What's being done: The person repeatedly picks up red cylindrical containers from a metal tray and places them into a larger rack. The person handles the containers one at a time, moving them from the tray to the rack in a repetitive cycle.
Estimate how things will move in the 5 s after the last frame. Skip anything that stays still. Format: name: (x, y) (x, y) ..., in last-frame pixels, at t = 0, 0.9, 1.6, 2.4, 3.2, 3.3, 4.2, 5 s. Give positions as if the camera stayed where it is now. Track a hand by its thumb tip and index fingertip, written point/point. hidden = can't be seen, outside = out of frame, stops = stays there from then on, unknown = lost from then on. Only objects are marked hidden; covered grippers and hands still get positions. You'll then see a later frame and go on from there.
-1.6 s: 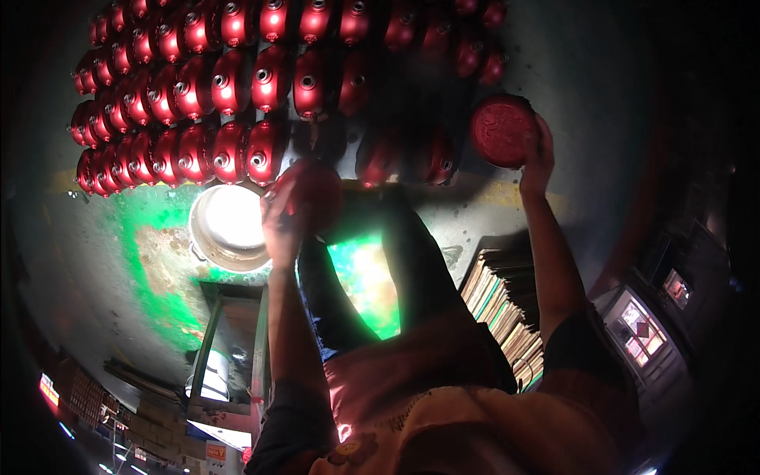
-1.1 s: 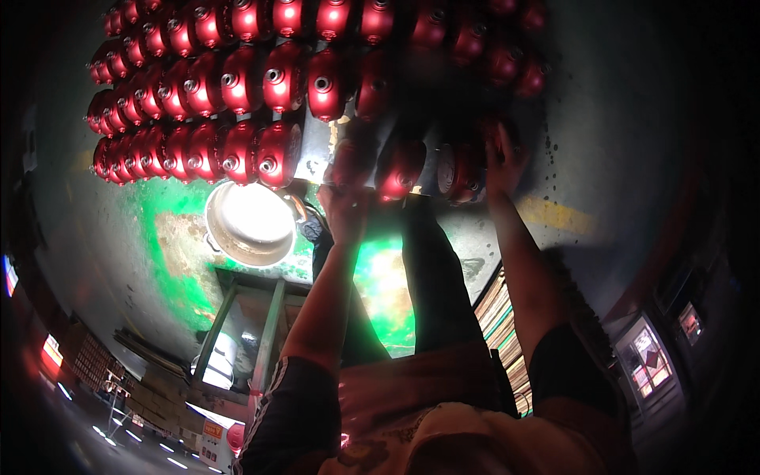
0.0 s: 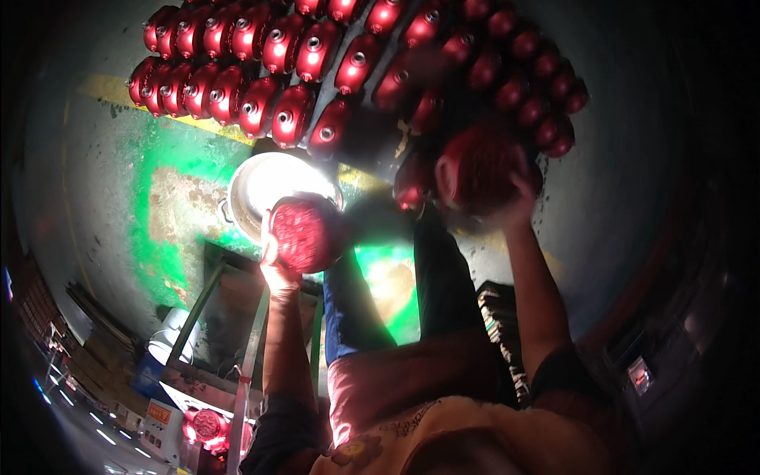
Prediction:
red round metal flask: (304, 233) (236, 296) (301, 247) (365, 154) (384, 153) (385, 154) (379, 176) (311, 306)
red round metal flask: (479, 170) (306, 297) (496, 167) (473, 134) (474, 131) (475, 132) (476, 130) (501, 182)
red round metal flask: (412, 182) (412, 182) (412, 182) (412, 182) (412, 182) (412, 182) (398, 178) (346, 277)
red round metal flask: (475, 194) (475, 194) (475, 194) (475, 194) (475, 194) (475, 194) (447, 205) (462, 249)
left hand: (276, 235)/(276, 213) (229, 280)/(243, 266) (270, 244)/(271, 221) (375, 173)/(378, 157) (408, 166)/(410, 157) (410, 168)/(411, 156) (401, 200)/(405, 176) (331, 324)/(337, 308)
right hand: (510, 177)/(507, 146) (289, 268)/(275, 267) (529, 166)/(528, 140) (468, 136)/(474, 117) (477, 129)/(479, 117) (479, 129)/(481, 117) (469, 164)/(490, 143) (511, 224)/(514, 214)

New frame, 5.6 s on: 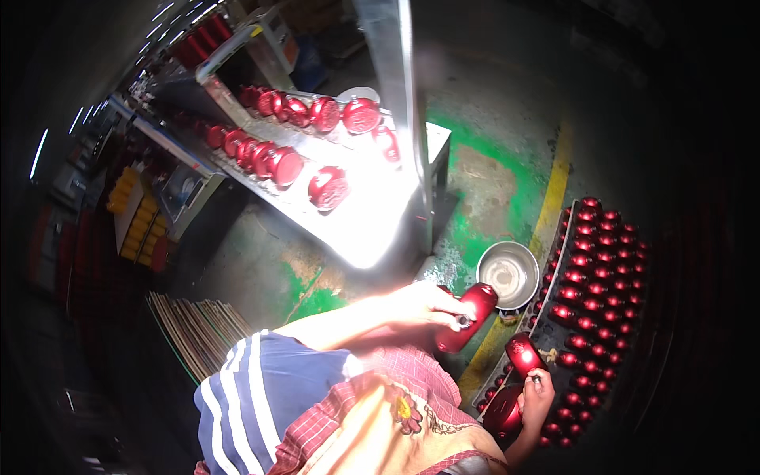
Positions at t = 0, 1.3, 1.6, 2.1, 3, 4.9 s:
red round metal flask: (451, 332) (197, 282) (193, 269) (199, 184) (241, 161) (266, 144)
red round metal flask: (525, 355) (250, 207) (243, 192) (253, 178) (267, 204) (283, 199)
red round metal flask: (475, 305) (205, 251) (207, 248) (219, 164) (269, 144) (273, 145)
red round metal flask: (503, 411) (265, 213) (257, 187) (255, 176) (230, 204) hidden
left hand: (447, 327)/(463, 314) (196, 252)/(197, 245) (198, 244)/(199, 237) (207, 163)/(212, 156) (258, 141)/(265, 133) (271, 146)/(274, 140)
right hand: (527, 379)/(529, 374) (256, 197)/(251, 197) (241, 181)/(239, 182) (244, 170)/(242, 169) (238, 189)/(240, 186) (235, 169)/(243, 168)

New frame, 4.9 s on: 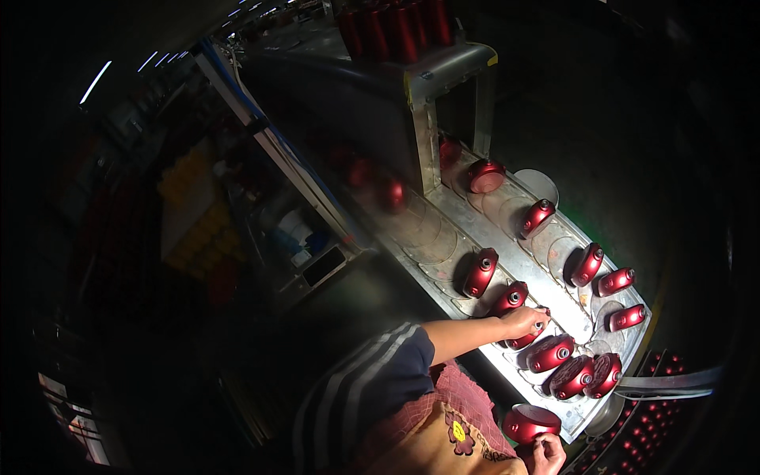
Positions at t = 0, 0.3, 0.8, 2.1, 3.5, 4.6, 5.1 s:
red round metal flask: (531, 424) (530, 413) (466, 337) (454, 269) (548, 379) stops
red round metal flask: hidden (515, 440) hidden (517, 306) (603, 381) stops
left hand: (532, 333)/(540, 326) (534, 372)/(556, 354) (437, 319)/(457, 269) (442, 236)/(443, 223) (382, 199)/(379, 193) (454, 266)/(452, 249) (521, 347)/(567, 351)
right hand: (539, 443)/(546, 436) (536, 426)/(540, 416) (445, 309)/(443, 295) (523, 335)/(551, 337) (569, 453)/(580, 452) (551, 455)/(560, 456) outside/(575, 463)

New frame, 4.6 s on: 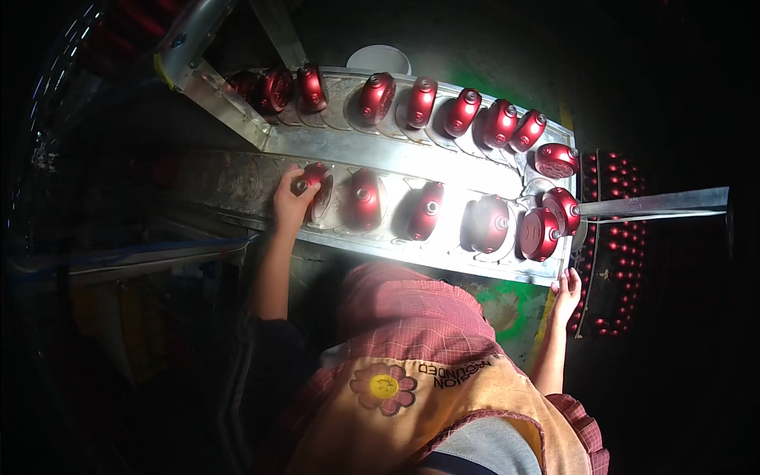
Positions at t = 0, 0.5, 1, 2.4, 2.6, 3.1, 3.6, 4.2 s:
red round metal flask: hidden hidden hidden (631, 264) (629, 263) (632, 263) (593, 234) (586, 219)
red round metal flask: hidden hidden hidden (625, 276) (626, 276) (628, 283) (617, 267) (597, 253)
left hand: (316, 182)/(302, 168) (450, 183)/(501, 158) (621, 284)/(630, 298) (622, 270)/(626, 265) (616, 271)/(622, 268) (624, 271)/(624, 265) (588, 239)/(576, 231) (578, 216)/(576, 226)
right hand: (564, 274)/(571, 268) (613, 306)/(605, 255) (654, 344)/(647, 309) (618, 281)/(621, 277) (615, 274)/(621, 271) (623, 288)/(627, 287) (612, 272)/(606, 267) (589, 245)/(584, 240)

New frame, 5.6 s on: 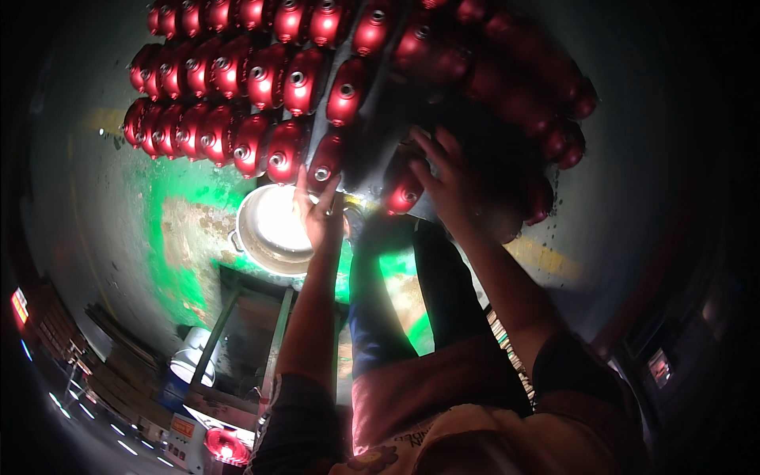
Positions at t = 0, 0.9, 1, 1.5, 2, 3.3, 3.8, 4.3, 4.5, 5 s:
red round metal flask: hidden hidden hidden (458, 206) (458, 206) (458, 206) (464, 196) (470, 205) (476, 201) hidden
red round metal flask: (325, 163) (309, 261) (300, 294) (256, 338) (246, 332) (347, 145) (365, 148) (369, 155) (370, 170) (368, 180)
red round metal flask: (347, 91) (364, 95) (380, 108) (306, 306) (285, 336) (449, 135) (451, 138) (451, 138) (451, 138) (444, 135)
left hand: (339, 199)/(340, 180) (312, 280)/(291, 255) (287, 309)/(270, 281) (253, 323)/(260, 304) (259, 317)/(267, 298) (370, 165)/(364, 143) (376, 164)/(384, 156) (392, 174)/(392, 158) (398, 198)/(403, 173) (397, 201)/(410, 187)
right hand: (414, 169)/(416, 139) (372, 99)/(375, 61) (397, 114)/(410, 70) (318, 279)/(303, 270) (277, 315)/(267, 310) (440, 146)/(446, 119) (467, 187)/(474, 165) (455, 185)/(458, 175) (463, 175)/(468, 161) (445, 157)/(435, 133)

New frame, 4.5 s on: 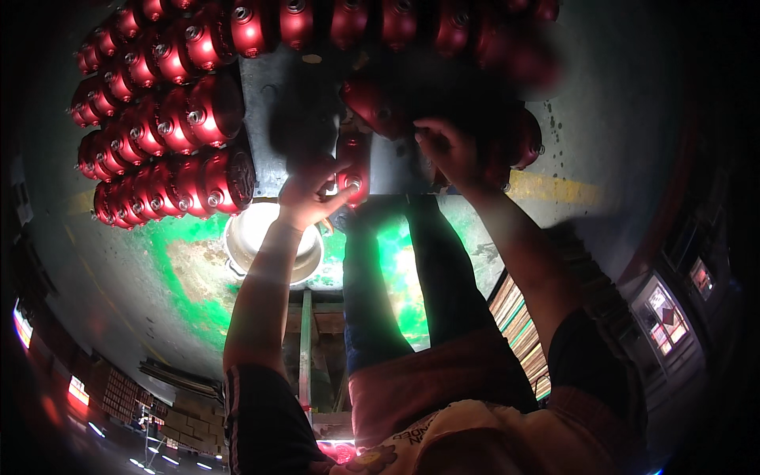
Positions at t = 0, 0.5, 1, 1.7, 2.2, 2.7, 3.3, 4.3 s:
red round metal flask: (353, 166) (354, 166) (348, 262) outside (426, 472) (396, 471) (347, 463) (354, 467)
red round metal flask: (442, 164) hidden hidden (489, 459) (450, 466) outside (358, 462) outside
red round metal flask: (311, 172) (315, 182) (307, 281) (423, 436) (450, 464) (415, 466) (363, 454) (347, 455)
red round metal flask: (375, 107) (369, 107) (373, 180) (433, 474) (424, 467) outside (346, 464) (353, 470)
left hand: (352, 190)/(347, 162) (353, 192)/(360, 174) (337, 287)/(339, 272) outside (431, 470)/(422, 469) (400, 468)/(393, 469) (347, 458)/(340, 456) (348, 457)/(343, 458)
right hand: (416, 141)/(416, 123) (387, 127)/(365, 107) (412, 212)/(404, 195) (458, 460)/(447, 467) (430, 462)/(422, 463) (383, 473)/(377, 473) (349, 461)/(344, 460) (356, 469)/(346, 467)

